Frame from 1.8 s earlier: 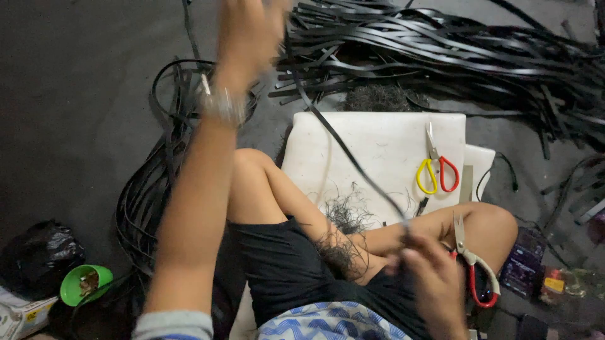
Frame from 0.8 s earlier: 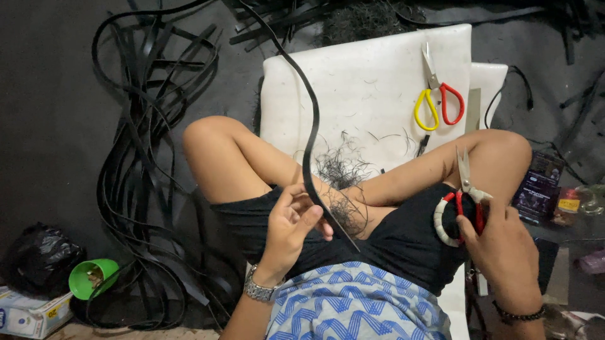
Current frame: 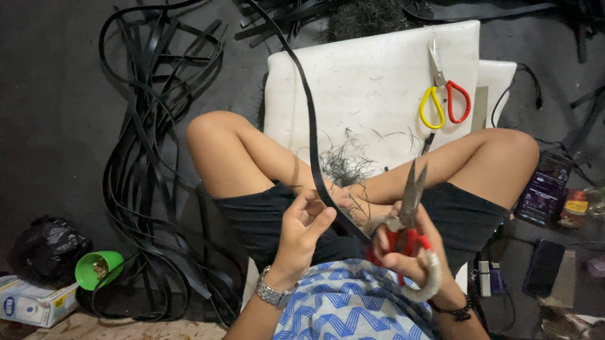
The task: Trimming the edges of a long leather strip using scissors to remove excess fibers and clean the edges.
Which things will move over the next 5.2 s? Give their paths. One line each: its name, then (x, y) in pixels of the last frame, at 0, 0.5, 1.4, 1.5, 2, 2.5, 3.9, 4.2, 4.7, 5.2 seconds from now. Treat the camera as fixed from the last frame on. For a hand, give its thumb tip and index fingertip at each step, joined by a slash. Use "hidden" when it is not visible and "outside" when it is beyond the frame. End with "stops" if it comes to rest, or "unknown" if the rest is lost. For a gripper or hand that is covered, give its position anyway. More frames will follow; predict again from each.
long black leather strip: (311, 113) (304, 114) (322, 112) (321, 112) (321, 111) (320, 116) (316, 123) (314, 125) (311, 127) (292, 128)
scissors with red, white-wrapped handles: (409, 236) (397, 249) (409, 242) (409, 242) (400, 248) (391, 269) (380, 274) (380, 274) (386, 275) (386, 281)
left hand: (332, 213)/(331, 198) (332, 219)/(331, 205) (251, 215)/(299, 168) (251, 213)/(301, 168) (352, 228)/(354, 214) (335, 231)/(334, 219) (346, 248)/(338, 219) (349, 251)/(342, 220) (335, 232)/(335, 211) (327, 227)/(321, 208)
right hand: (382, 261)/(391, 213) (367, 252)/(378, 223) (379, 244)/(392, 218) (379, 244)/(392, 218) (371, 246)/(383, 221) (367, 267)/(373, 246) (358, 276)/(366, 256) (359, 273)/(361, 263) (365, 276)/(364, 266) (364, 281)/(365, 268)

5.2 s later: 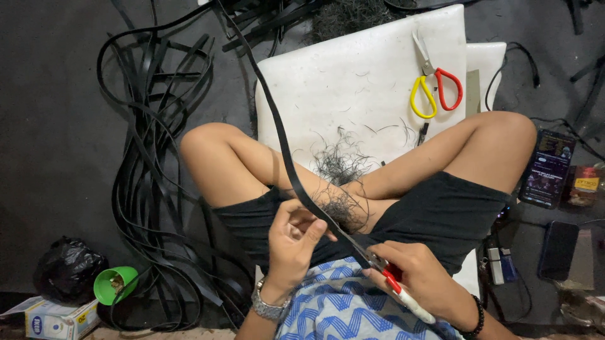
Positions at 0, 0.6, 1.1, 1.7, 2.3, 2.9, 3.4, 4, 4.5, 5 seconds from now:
long black leather strip: (281, 129) (296, 126) (297, 130) (303, 137) (301, 136) (296, 145) (299, 148) (305, 150) (281, 153) (294, 157)
scissors with red, white-wrapped handles: (387, 274) (386, 268) (385, 271) (383, 267) (396, 266) (384, 265) (383, 263) (397, 257) (402, 265) (385, 261)
left hand: (324, 224)/(316, 206) (337, 232)/(330, 215) (338, 233)/(331, 216) (345, 238)/(338, 222) (330, 216)/(332, 208) (337, 226)/(331, 221) (340, 232)/(336, 228) (345, 234)/(340, 230) (321, 216)/(318, 211) (335, 227)/(328, 226)
right hand: (367, 275)/(367, 262) (372, 268)/(372, 257) (368, 266)/(376, 264) (368, 262)/(372, 258) (373, 260)/(375, 265) (368, 264)/(371, 259) (367, 261)/(374, 257) (371, 254)/(382, 263) (382, 263)/(389, 262) (370, 259)/(379, 256)

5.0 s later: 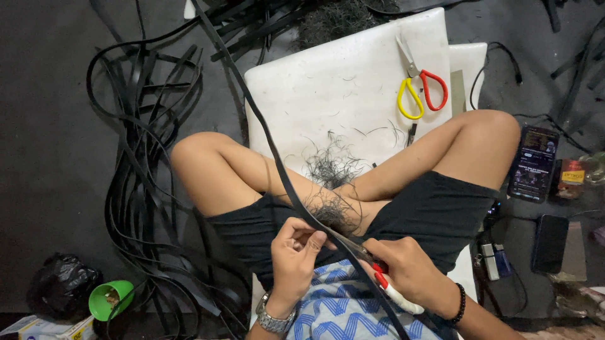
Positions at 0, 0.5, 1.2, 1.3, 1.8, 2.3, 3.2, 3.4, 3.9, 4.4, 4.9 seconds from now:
long black leather strip: (281, 168) (280, 171) (281, 175) (274, 176) (283, 179) (285, 182) (269, 183) (278, 187) (280, 190) (286, 191) (270, 198)
scissors with red, white-wrapped handles: (375, 267) (370, 263) (410, 258) (404, 267) (377, 268) (373, 267) (396, 273) (378, 270) (372, 267) (371, 265) (393, 265)
left hand: (325, 235)/(318, 235) (326, 238)/(321, 237) (310, 223)/(313, 214) (311, 224)/(310, 219) (325, 237)/(320, 237) (331, 242)/(326, 241) (301, 219)/(300, 211) (318, 231)/(314, 228) (318, 233)/(313, 231) (325, 238)/(319, 238) (292, 218)/(285, 215)
right hand: (361, 265)/(369, 262) (356, 260)/(369, 258) (382, 260)/(392, 273) (381, 266)/(395, 272) (359, 267)/(370, 263) (363, 267)/(367, 263) (374, 274)/(383, 271) (356, 275)/(364, 262) (356, 265)/(368, 263) (357, 264)/(364, 257) (367, 259)/(372, 269)

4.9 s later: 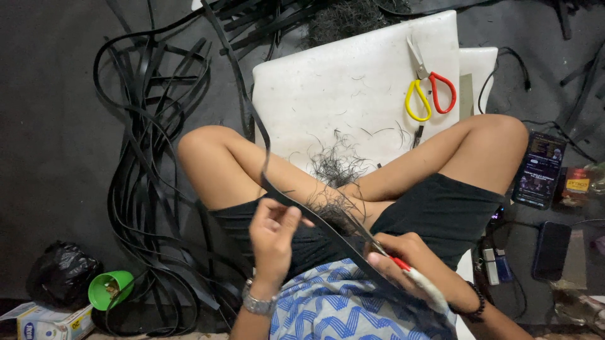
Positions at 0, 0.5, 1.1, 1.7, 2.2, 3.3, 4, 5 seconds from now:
long black leather strip: (275, 193) (311, 186) (286, 190) (298, 194) (301, 195) (298, 197) (302, 198) (302, 201)
scissors with red, white-wrapped handles: (397, 263) (405, 266) (386, 272) (379, 268) (395, 262) (380, 267) stops
left hand: (297, 213)/(290, 210) (344, 237)/(345, 232) (320, 225)/(313, 225) (332, 237)/(326, 236) (335, 238)/(329, 237) (325, 231)/(325, 226) (333, 237)/(331, 234) (332, 228)/(326, 228)
right hand: (371, 255)/(376, 266) (384, 266)/(386, 267) (368, 271)/(373, 261) (361, 265)/(373, 259) (368, 256)/(377, 269) (365, 263)/(378, 265) stops

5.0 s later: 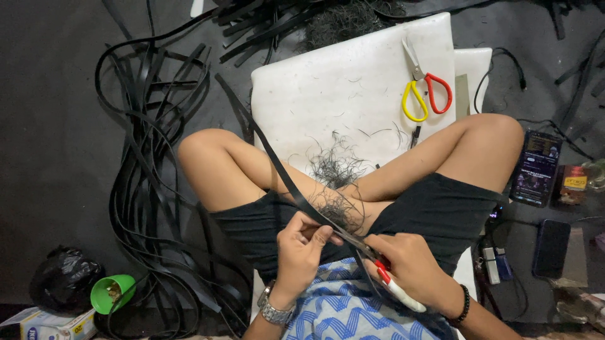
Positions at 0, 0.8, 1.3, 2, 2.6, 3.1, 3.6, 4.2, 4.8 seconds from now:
long black leather strip: (302, 202) (306, 204) (301, 204) (308, 207) (317, 208) (307, 210) (308, 213) (314, 214) (314, 213)
scissors with red, white-wrapped handles: (378, 264) (379, 266) (378, 266) (373, 263) (380, 269) (385, 271) (379, 267) (381, 262) (406, 264)
left hand: (331, 229)/(325, 229) (313, 222)/(314, 216) (318, 226)/(313, 225) (331, 235)/(328, 233) (320, 227)/(323, 221) (320, 226)/(320, 220) (324, 232)/(322, 227) (333, 237)/(324, 240) (322, 227)/(321, 223)
right hand: (367, 264)/(373, 257) (367, 265)/(375, 264) (364, 264)/(372, 261) (359, 260)/(369, 256) (361, 269)/(366, 272) (370, 270)/(373, 255) (364, 262)/(377, 261) (364, 254)/(374, 256) (387, 265)/(392, 255)

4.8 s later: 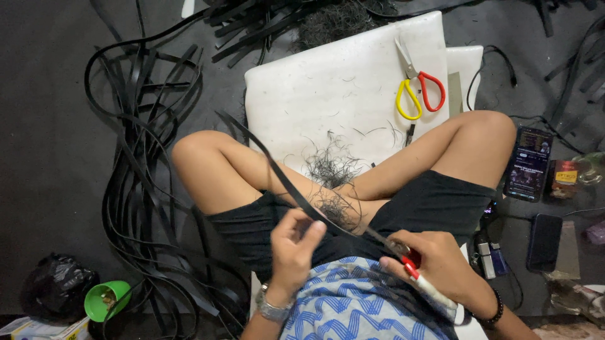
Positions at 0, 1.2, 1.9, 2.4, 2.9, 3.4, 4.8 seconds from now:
scissors with red, white-wrapped handles: (406, 263) (374, 266) (377, 264) (385, 268) (377, 264) stops
left hand: (320, 227)/(320, 223) (323, 231)/(319, 225) (329, 238)/(328, 234) (309, 224)/(309, 220) (314, 227)/(311, 228) (317, 230)/(317, 227) (326, 237)/(328, 237)
right hand: (387, 264)/(391, 253) (358, 259)/(371, 257) (365, 258)/(376, 257) (363, 265)/(371, 268) (360, 261)/(366, 248) (355, 260)/(361, 250) (358, 256)/(366, 254)

